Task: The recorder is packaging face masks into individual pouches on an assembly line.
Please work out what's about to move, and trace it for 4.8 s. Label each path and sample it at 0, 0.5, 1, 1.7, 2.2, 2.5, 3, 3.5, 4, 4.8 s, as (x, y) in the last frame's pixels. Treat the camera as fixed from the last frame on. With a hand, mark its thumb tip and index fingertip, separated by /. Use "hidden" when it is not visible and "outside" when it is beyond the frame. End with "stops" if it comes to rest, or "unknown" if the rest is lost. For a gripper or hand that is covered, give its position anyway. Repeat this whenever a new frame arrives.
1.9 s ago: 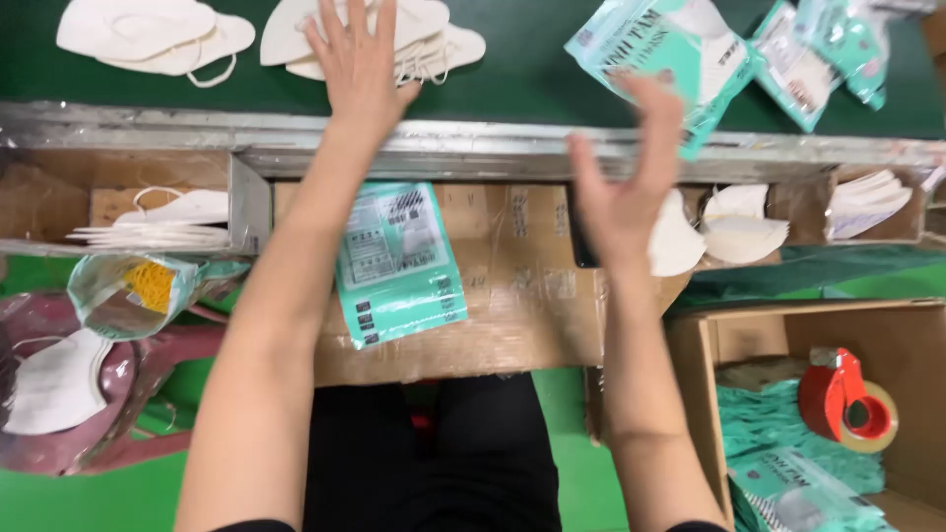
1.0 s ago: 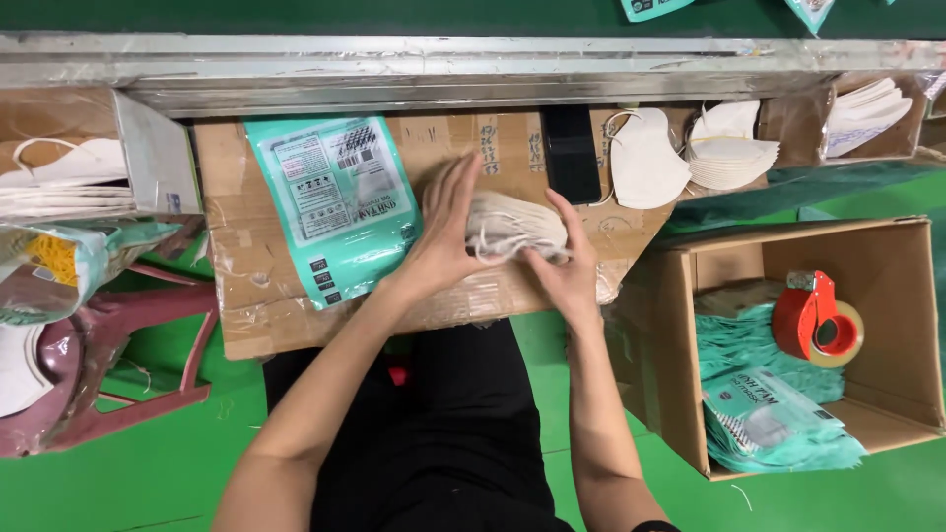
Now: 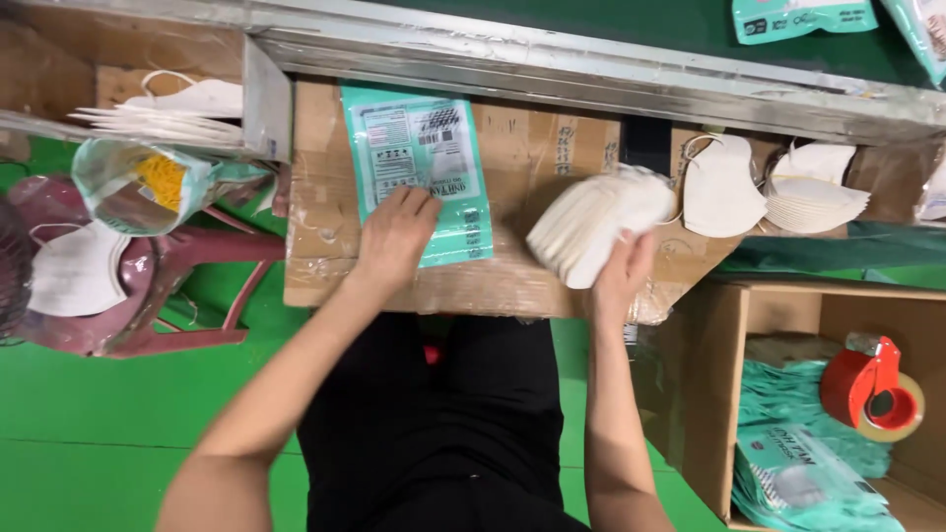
stack of white masks: (596, 225) (472, 230) (489, 238) (509, 177) (512, 254) (526, 269) (534, 216) hidden hidden hidden
stack of white masks: hidden hidden hidden outside outside outside outside outside (626, 238) (589, 231)
teal mask pouch: (418, 174) (404, 152) (434, 143) (509, 161) (564, 226) (570, 243) (550, 188) outside stops
left hand: (434, 223)/(437, 207) (438, 210)/(444, 192) (441, 214)/(398, 168) (520, 291)/(528, 277) (462, 214)/(459, 198) (494, 229)/(492, 221) (497, 185)/(486, 158) outside (565, 268)/(568, 141) (557, 254)/(539, 176)
right hand: (630, 235)/(642, 210) (490, 212)/(488, 207) (509, 217)/(521, 192) (532, 226)/(533, 218) (589, 227)/(596, 213) (585, 231)/(589, 226) (561, 190)/(571, 195) (540, 159)/(543, 136) (590, 244)/(609, 209) (600, 246)/(610, 226)

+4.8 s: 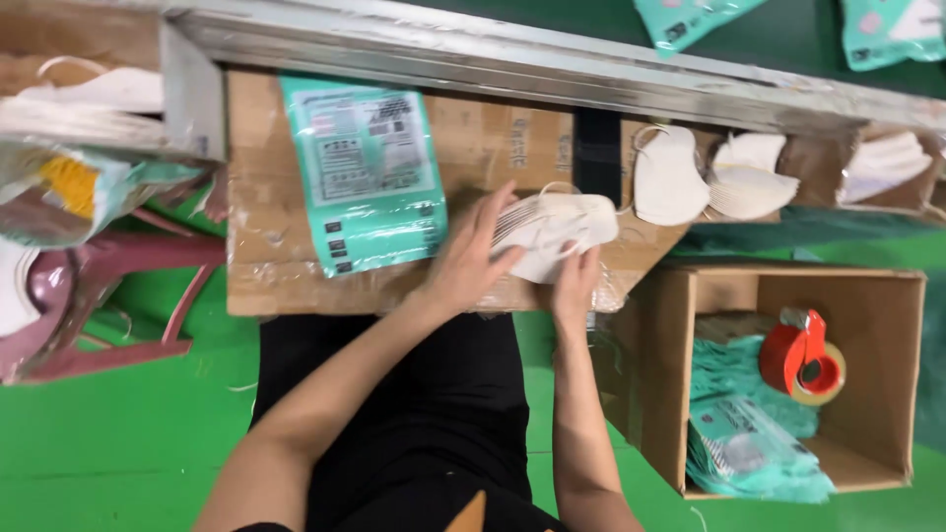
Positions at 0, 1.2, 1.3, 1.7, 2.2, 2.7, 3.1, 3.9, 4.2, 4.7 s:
stack of white masks: (554, 232) (466, 228) (459, 237) (405, 205) (426, 207) (441, 305) (435, 303) hidden hidden hidden
stack of white masks: hidden outside outside outside outside outside outside outside (581, 191) (571, 242)
teal mask pouch: (365, 174) (434, 126) (428, 151) (320, 141) (439, 203) (465, 271) (459, 273) (675, 21) stops
left hand: (524, 256)/(501, 179) (422, 244)/(419, 235) (383, 214)/(329, 157) (376, 202)/(365, 186) (448, 298)/(451, 264) (393, 252)/(388, 240) (414, 262)/(412, 251) outside (544, 231)/(587, 203) (531, 285)/(525, 182)
right hand: (564, 245)/(572, 224) (485, 215)/(492, 198) (496, 215)/(501, 202) (449, 244)/(440, 225) (478, 235)/(486, 219) (528, 236)/(533, 218) (506, 245)/(510, 248) (518, 150)/(528, 112) (554, 228)/(569, 184) (530, 272)/(604, 209)

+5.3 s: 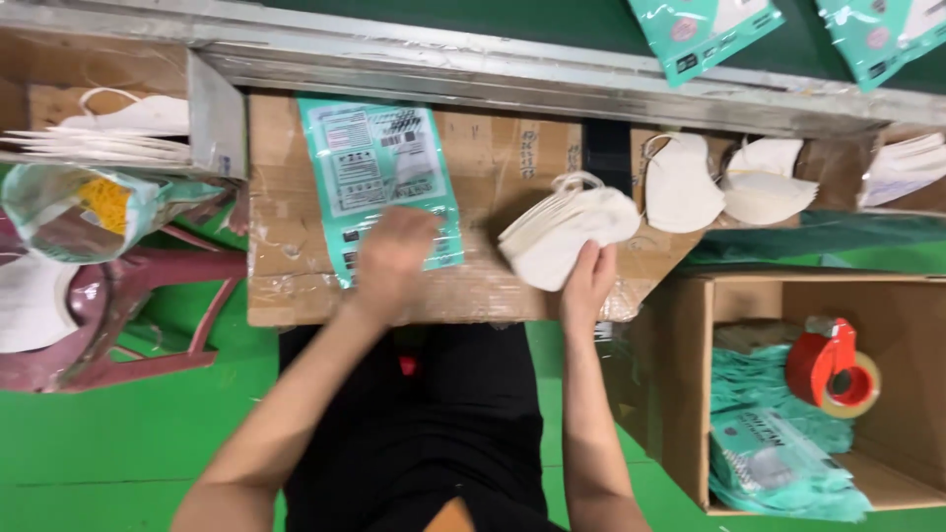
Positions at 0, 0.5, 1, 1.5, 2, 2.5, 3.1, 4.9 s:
stack of white masks: (569, 233) (427, 227) (436, 237) (429, 211) (474, 244) (516, 284) (541, 258) hidden
teal mask pouch: (380, 185) (353, 159) (396, 163) (349, 141) (482, 233) (509, 275) (540, 242) hidden
left hand: (426, 241)/(438, 221) (395, 212)/(399, 195) (439, 268)/(439, 259) (420, 216)/(405, 199) (470, 269)/(471, 225) (451, 230)/(446, 222) (511, 222)/(505, 205) unknown
right hand: (590, 242)/(586, 226) (463, 202)/(468, 177) (479, 221)/(484, 208) (476, 253)/(469, 229) (501, 249)/(519, 236) (570, 233)/(572, 224) (550, 220)/(559, 214) (557, 283)/(581, 284)

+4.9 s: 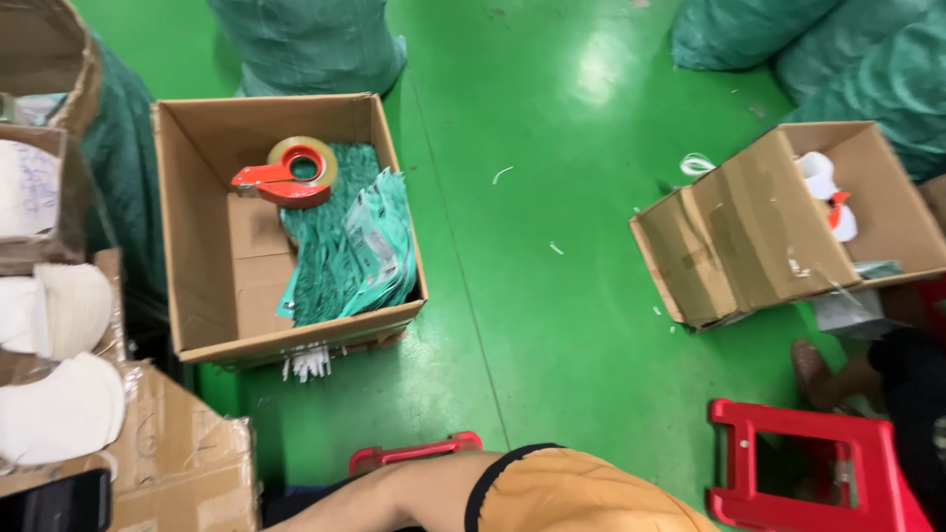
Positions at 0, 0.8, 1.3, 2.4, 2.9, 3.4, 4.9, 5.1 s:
right hand: (241, 425)/(242, 400) outside outside outside (71, 505)/(47, 503) outside outside/(61, 501) outside/(62, 494)

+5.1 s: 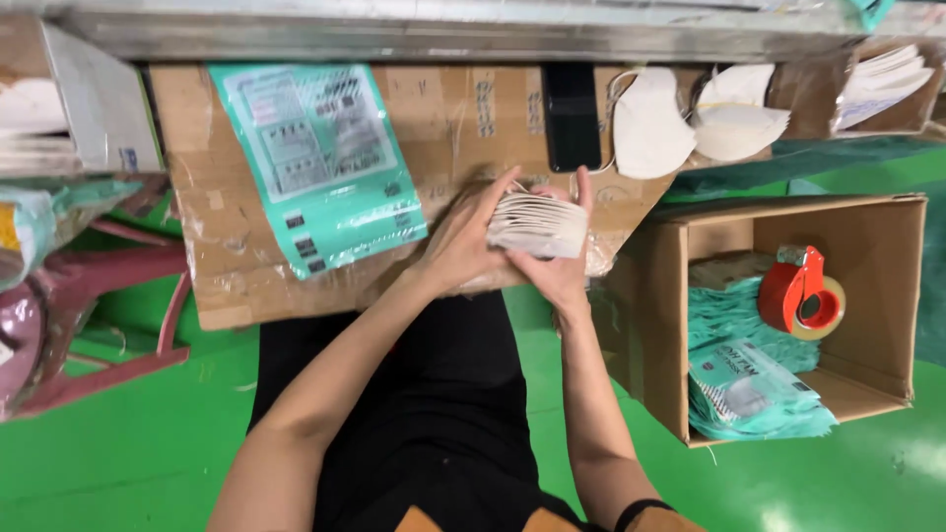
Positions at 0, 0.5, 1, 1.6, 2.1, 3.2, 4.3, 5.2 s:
stack of white masks: (538, 225) (474, 199) (327, 225) (376, 204) (383, 133) (404, 259) hidden hidden
stack of white masks: hidden hidden hidden outside outside outside (546, 208) (512, 223)
teal mask pouch: (318, 166) (296, 153) (265, 129) (335, 118) (376, 134) (404, 241) outside outside
left hand: (523, 254)/(514, 167) (332, 199)/(332, 185) (322, 194)/(324, 175) (372, 203)/(347, 179) (441, 276)/(444, 245) (370, 226)/(369, 218) (504, 239)/(518, 148) (498, 255)/(479, 147)
right hand: (506, 248)/(585, 168) (540, 185)/(538, 157) (393, 196)/(396, 188) (407, 186)/(426, 158) (435, 206)/(431, 186) (451, 214)/(453, 206) (522, 217)/(563, 161) (485, 250)/(569, 168)

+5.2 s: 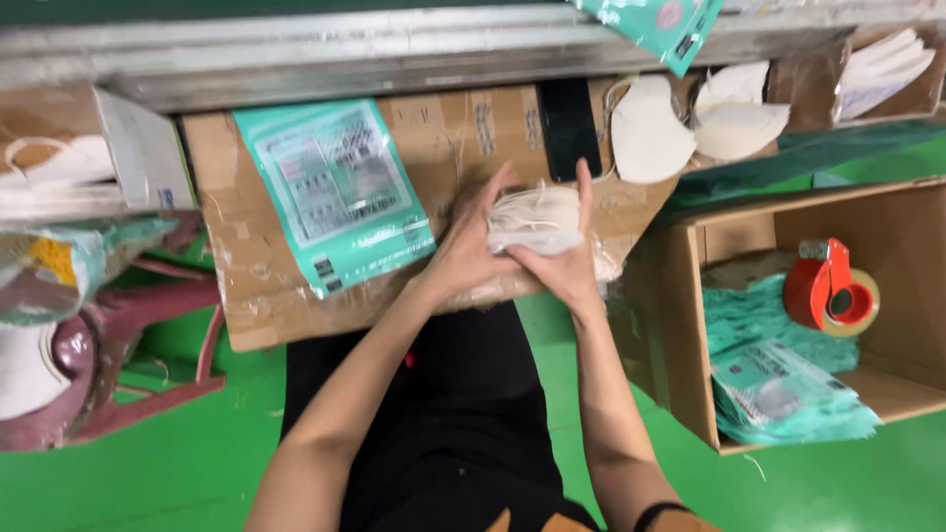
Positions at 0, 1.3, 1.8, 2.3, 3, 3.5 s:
stack of white masks: (534, 219) (397, 246) (413, 211) (417, 197) (450, 293) (430, 294)
teal mask pouch: (334, 195) (271, 198) (286, 161) (405, 198) (423, 294) (394, 292)
left hand: (522, 256)/(498, 155) (390, 264)/(386, 248) (404, 228)/(387, 205) (472, 329)/(474, 306) (390, 250)/(382, 246) (414, 253)/(412, 248)
right hand: (510, 250)/(584, 167) (426, 216)/(441, 202) (456, 217)/(466, 185) (473, 230)/(475, 216) (528, 212)/(532, 207) (463, 248)/(465, 236)

